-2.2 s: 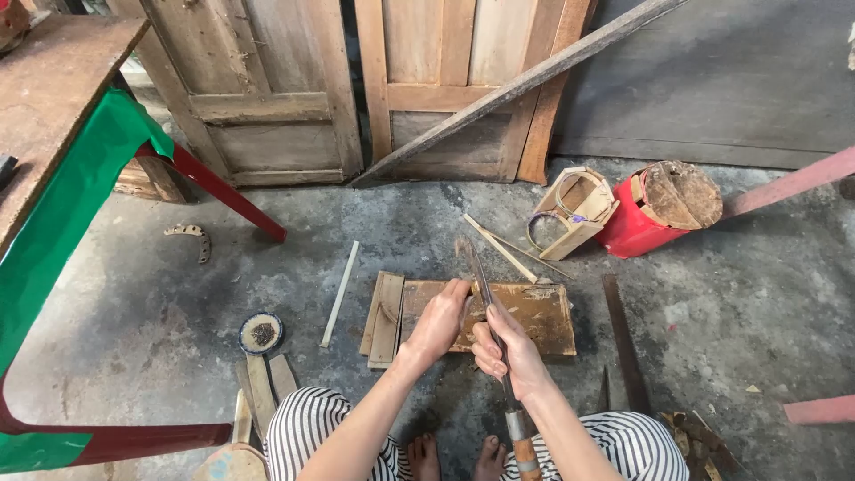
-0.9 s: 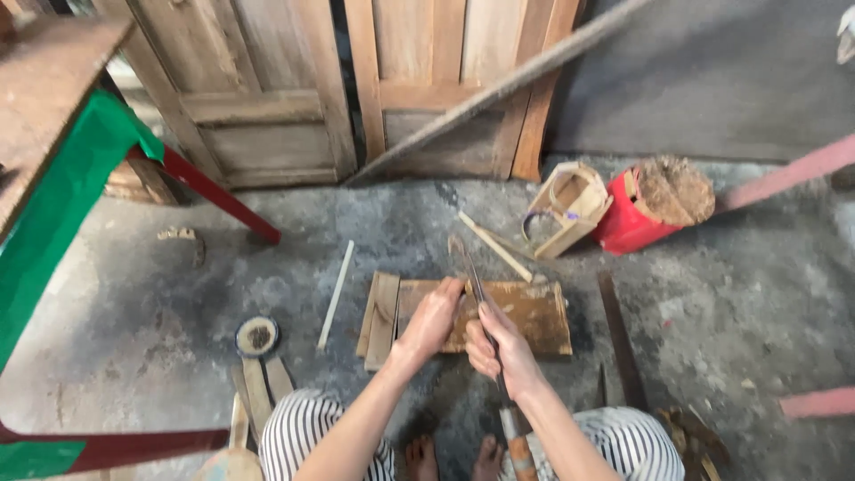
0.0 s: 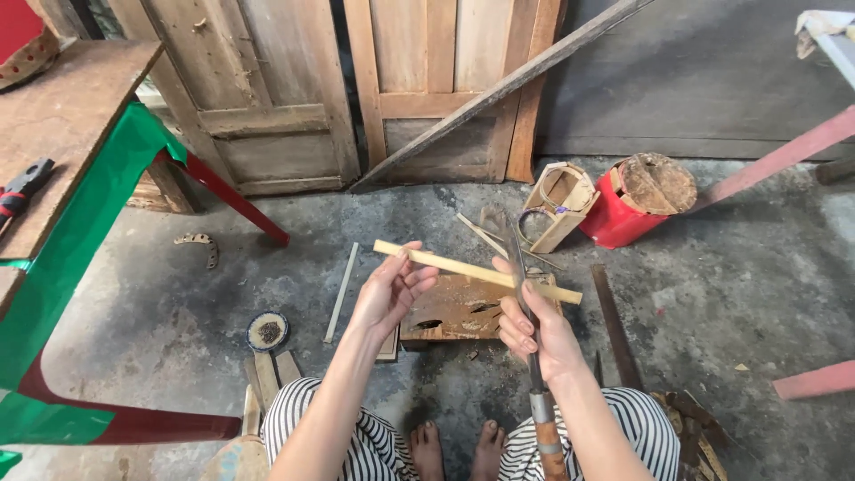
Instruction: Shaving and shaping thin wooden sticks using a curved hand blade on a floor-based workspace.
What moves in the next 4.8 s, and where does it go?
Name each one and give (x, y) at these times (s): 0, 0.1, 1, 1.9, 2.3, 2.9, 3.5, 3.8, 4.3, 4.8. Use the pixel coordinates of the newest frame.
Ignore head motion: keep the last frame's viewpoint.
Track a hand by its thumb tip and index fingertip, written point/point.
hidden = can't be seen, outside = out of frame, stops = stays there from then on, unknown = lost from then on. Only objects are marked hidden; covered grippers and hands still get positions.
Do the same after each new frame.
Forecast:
curved billhook knife with wooden handle: (526, 327) (530, 338) (559, 327) (504, 324) (471, 326) (475, 328) (481, 326) stops
flat yellow bamboo strip: (477, 271) (485, 275) (423, 215) (455, 265) (443, 284) (453, 284) (459, 282) stops
left hand: (401, 254)/(417, 244) (409, 255)/(426, 246) (355, 213)/(365, 210) (464, 270)/(462, 258) (441, 279)/(464, 275) (446, 265)/(455, 288) (449, 263)/(459, 286) stops
right hand: (526, 280)/(495, 277) (527, 278)/(523, 321) (566, 265)/(509, 263) (504, 265)/(503, 316) (464, 283)/(449, 289) (468, 286)/(455, 295) (476, 290)/(457, 283) (473, 287)/(455, 277) stops

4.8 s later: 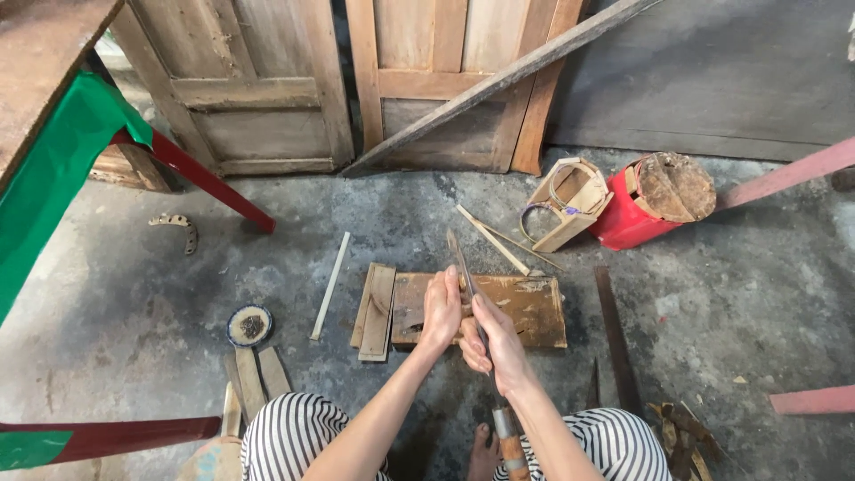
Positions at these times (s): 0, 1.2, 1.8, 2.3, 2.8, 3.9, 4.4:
curved billhook knife with wooden handle: (484, 341) (493, 337) (498, 339) (499, 333) (493, 336) (466, 339) (488, 322)
flat yellow bamboo strip: (462, 285) (471, 284) (473, 286) (474, 285) (466, 290) (439, 293) (451, 281)
left hand: (453, 267)/(459, 293) (462, 272)/(469, 283) (464, 275)/(466, 293) (465, 271)/(468, 291) (458, 279)/(471, 288) (449, 282)/(437, 301) (429, 283)/(427, 299)
right hand: (477, 298)/(457, 280) (493, 303)/(476, 304) (493, 300)/(480, 307) (499, 297)/(495, 318) (486, 297)/(470, 277) (450, 312)/(440, 302) (470, 292)/(464, 287)

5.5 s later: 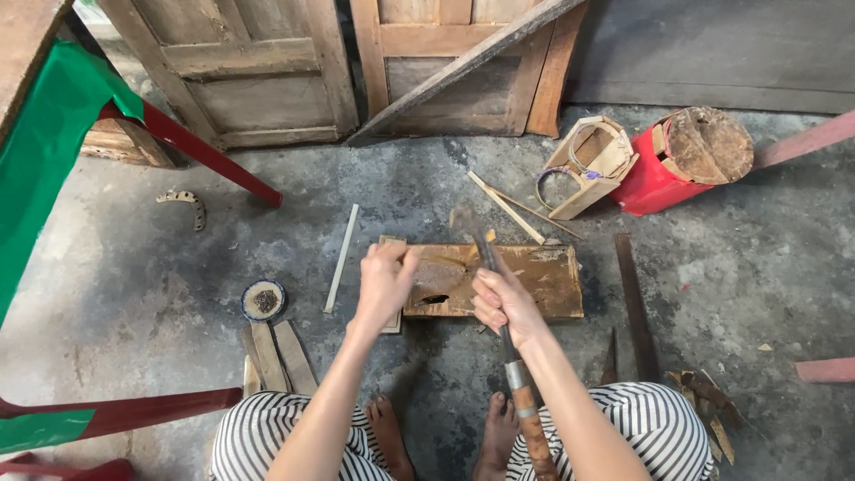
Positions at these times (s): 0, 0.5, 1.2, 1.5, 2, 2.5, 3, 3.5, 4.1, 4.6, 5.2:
curved billhook knife with wooden handle: (498, 297) (477, 309) (481, 334) (482, 315) (481, 318) (480, 317) (481, 316) (481, 311) (480, 306) (461, 320) (485, 306)
flat yellow bamboo strip: (452, 261) (443, 257) (453, 255) (465, 231) (452, 201) (463, 203) (465, 186) (465, 196) (461, 187) (444, 201) (463, 189)
left hand: (410, 251)/(415, 270) (450, 253)/(448, 246) (457, 238)/(440, 258) (465, 201)/(449, 235) (448, 181)/(437, 201) (463, 193)/(448, 211) (470, 183)/(456, 184) (474, 189)/(471, 190) (470, 182)/(457, 195) (453, 188)/(450, 195) (473, 185)/(470, 188)
right hand: (479, 269)/(478, 235) (452, 286)/(469, 240) (478, 384)/(502, 330) (479, 334)/(486, 328) (480, 341)/(486, 339) (481, 343)/(482, 338) (480, 339)/(481, 335) (480, 339)/(479, 333) (476, 334)/(465, 327) (460, 354)/(446, 344) (477, 327)/(475, 320)

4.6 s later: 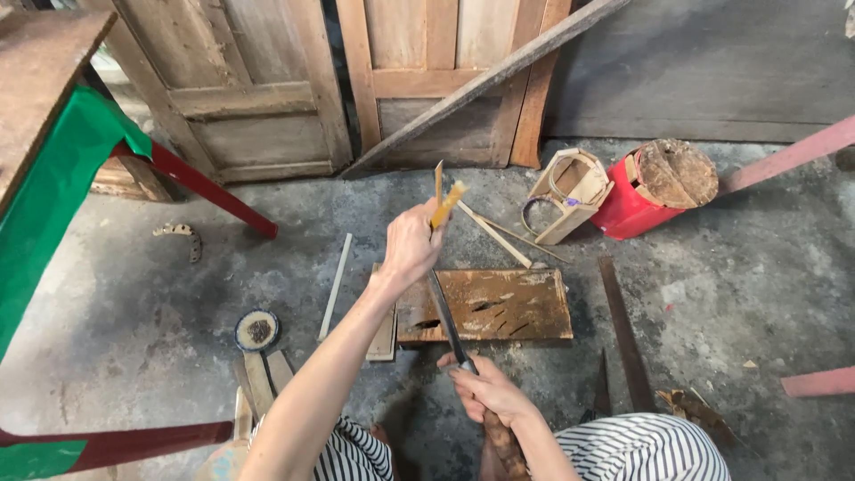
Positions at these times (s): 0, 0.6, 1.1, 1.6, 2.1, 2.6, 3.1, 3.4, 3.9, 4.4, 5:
curved billhook knife with wooden handle: (454, 341) (478, 325) (482, 325) (475, 325) (474, 331) (474, 322) (476, 349) (463, 373) (466, 370) (495, 384) (636, 360)
flat yellow bamboo strip: (436, 227) (453, 216) (455, 211) (452, 214) (445, 229) (444, 218) (463, 179) (445, 190) (400, 163) (314, 174) (355, 175)
thin split bamboo strip: hidden hidden hidden hidden hidden hidden hidden hidden hidden (277, 185) (336, 204)
left hand: (443, 215)/(440, 221) (463, 211)/(460, 214) (468, 213)/(466, 210) (458, 216)/(451, 225) (453, 230)/(447, 234) (455, 222)/(457, 219) (485, 169)/(479, 174) (467, 181)/(463, 187) (423, 152)/(429, 161) (297, 156)/(322, 158) (316, 168)/(327, 157)
right hand: (454, 374)/(441, 365) (470, 348)/(469, 341) (474, 346)/(472, 341) (471, 354)/(462, 349) (470, 359)/(466, 352) (468, 349)/(463, 343) (478, 395)/(461, 381) (475, 413)/(455, 402) (461, 406)/(449, 397) (510, 458)/(495, 434) (636, 420)/(590, 393)

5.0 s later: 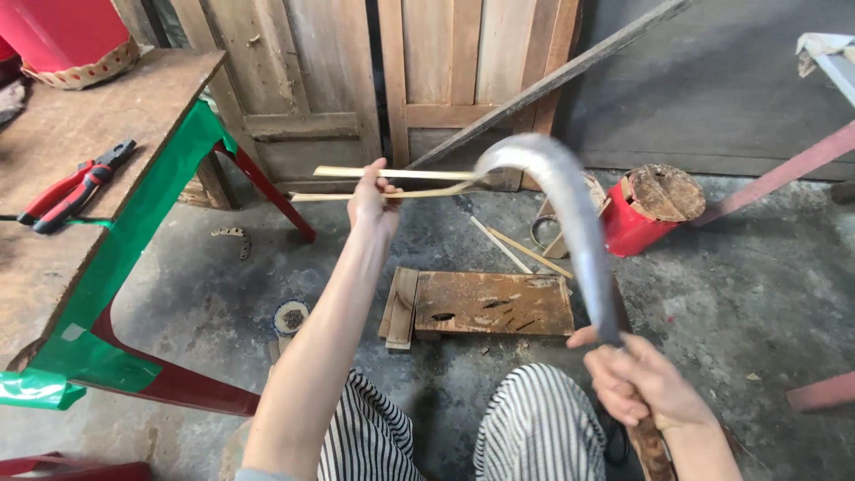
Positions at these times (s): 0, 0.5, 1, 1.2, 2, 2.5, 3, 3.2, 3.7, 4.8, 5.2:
curved billhook knife with wooden handle: (597, 287) (517, 335) (509, 343) stops
flat yellow bamboo strip: (397, 174) (419, 208) (430, 205) (450, 198) (502, 197) (532, 192) (586, 201) (552, 191) (526, 182) (455, 242) (464, 241)
thin split bamboo strip: (381, 195) (399, 222) (401, 223) (420, 224) (454, 203) (479, 201) (475, 209) (450, 215) (374, 257) (372, 267) (354, 288)
left hand: (369, 166)/(377, 159) (411, 199)/(422, 188) (440, 207)/(439, 194) (463, 204)/(461, 188) (480, 220)/(488, 244) (487, 213)/(488, 261) (477, 227)/(477, 261) (445, 236)/(463, 241) (371, 264)/(376, 263) (392, 249)/(398, 271) (321, 287)/(316, 260)
right hand: (607, 356)/(574, 340) (532, 373)/(535, 344) (518, 335)/(535, 314) (472, 255)/(477, 217) (501, 208)/(479, 213) (530, 198)/(506, 212) (585, 208)/(559, 215) (548, 208)/(525, 200) (525, 219)/(505, 208) (488, 261)/(474, 260) (498, 261)/(487, 259)

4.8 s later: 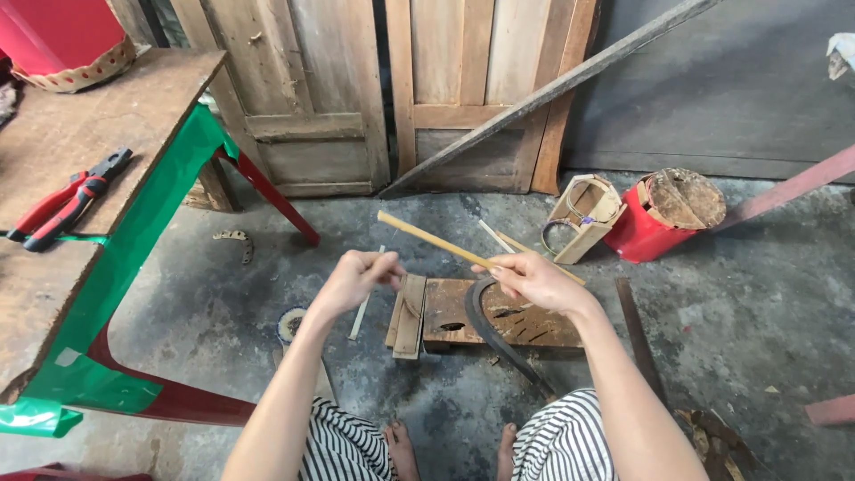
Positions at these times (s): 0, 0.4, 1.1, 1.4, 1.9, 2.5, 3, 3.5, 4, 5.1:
curved billhook knife with wooden handle: (509, 354) (509, 354) (509, 354) (509, 354) (509, 354) (509, 354) (509, 354) (509, 354) (509, 354) (636, 269)
flat yellow bamboo strip: (461, 251) (470, 250) (464, 239) (475, 242) (463, 267) (418, 236) (429, 242) (457, 265) (458, 276) (447, 271)
thin split bamboo strip: (374, 278) (356, 298) stops
left hand: (395, 259)/(402, 281) (322, 294)/(317, 266) (413, 272)/(415, 281) (421, 278)/(424, 285) (472, 266)/(477, 258) (389, 214)/(393, 208) (439, 245)/(446, 253) (448, 253)/(449, 253) (465, 265)/(469, 259) (448, 258)/(447, 251)
right hand: (495, 272)/(480, 270) (505, 271)/(493, 268) (587, 207)/(595, 185) (529, 211)/(524, 227) (475, 237)/(472, 247) (481, 280)/(478, 296) (487, 265)/(469, 265) (482, 259)/(470, 254) (501, 274)/(490, 235) (637, 328)/(615, 308)

